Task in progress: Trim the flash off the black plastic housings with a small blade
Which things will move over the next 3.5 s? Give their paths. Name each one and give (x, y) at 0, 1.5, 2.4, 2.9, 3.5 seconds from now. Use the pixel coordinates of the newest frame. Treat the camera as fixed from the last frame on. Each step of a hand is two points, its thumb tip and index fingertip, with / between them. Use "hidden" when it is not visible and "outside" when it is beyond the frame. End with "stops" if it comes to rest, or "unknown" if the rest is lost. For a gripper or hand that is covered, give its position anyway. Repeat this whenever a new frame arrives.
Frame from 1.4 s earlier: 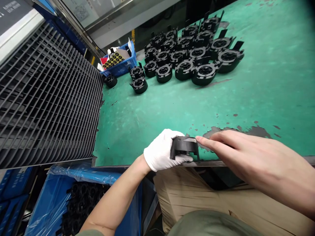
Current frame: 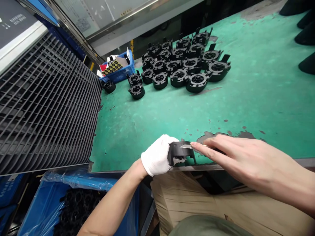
small metal blade: (189, 146) (192, 145) (189, 148) (193, 146) (195, 154)
right hand: (222, 151)/(191, 144) (212, 147)/(197, 142) (219, 148)/(194, 146) (211, 147)/(198, 141) (212, 154)/(200, 155)

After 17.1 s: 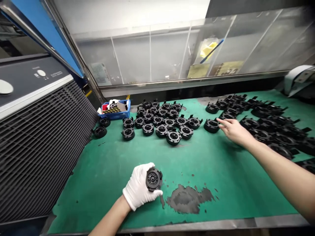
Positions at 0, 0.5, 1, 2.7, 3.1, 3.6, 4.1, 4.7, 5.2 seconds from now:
small metal blade: hidden hidden (191, 178) (175, 173) (175, 175) (175, 176) (181, 185) (181, 183) (180, 179)
black round plastic housing: (154, 179) (169, 175) (166, 179) (167, 179) (167, 178) (167, 178) (170, 179) stops
left hand: (159, 194)/(151, 166) (173, 195)/(170, 159) (164, 176)/(168, 165) (174, 203)/(171, 173) (175, 202)/(169, 177) (175, 200)/(171, 177) (178, 205)/(171, 167) (175, 197)/(173, 169) (177, 193)/(173, 177)

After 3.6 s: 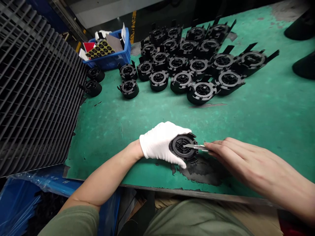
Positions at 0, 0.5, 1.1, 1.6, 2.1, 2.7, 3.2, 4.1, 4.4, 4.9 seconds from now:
small metal blade: (198, 147) (204, 157) (205, 154) (203, 149) (203, 149) (203, 149) (206, 151) (205, 153) (214, 150) (211, 148)
black round plastic housing: (184, 146) (187, 147) (189, 147) (190, 147) (190, 148) (189, 148) (189, 148) (188, 148) (186, 144) (187, 143)
left hand: (193, 175)/(189, 145) (195, 175)/(190, 132) (192, 167)/(193, 136) (195, 164)/(192, 145) (196, 164)/(193, 145) (195, 164)/(194, 145) (197, 173)/(190, 140) (199, 173)/(193, 143) (196, 170)/(182, 137) (197, 171)/(191, 132)
right hand: (222, 153)/(205, 148) (219, 167)/(214, 157) (218, 165)/(213, 158) (221, 164)/(213, 151) unknown

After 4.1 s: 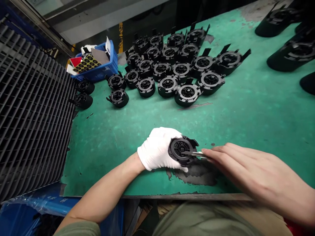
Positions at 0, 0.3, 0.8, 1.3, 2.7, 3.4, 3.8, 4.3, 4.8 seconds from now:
small metal blade: (197, 154) (205, 150) (202, 147) (193, 140) (195, 148) (210, 154) (202, 152) (197, 149) (197, 151)
left hand: (194, 174)/(186, 144) (191, 172)/(175, 139) (191, 172)/(183, 134) (190, 175)/(186, 136) (192, 175)/(182, 137) (186, 179)/(168, 137) (186, 179)/(173, 144) (187, 178)/(181, 138) (189, 178)/(182, 139)
right hand: (222, 160)/(205, 152) (218, 161)/(212, 152) (214, 157)/(210, 146) (211, 144)/(199, 137) (234, 163)/(205, 147) (228, 165)/(213, 150) (233, 163)/(208, 145) (233, 160)/(204, 146) (236, 162)/(206, 148)

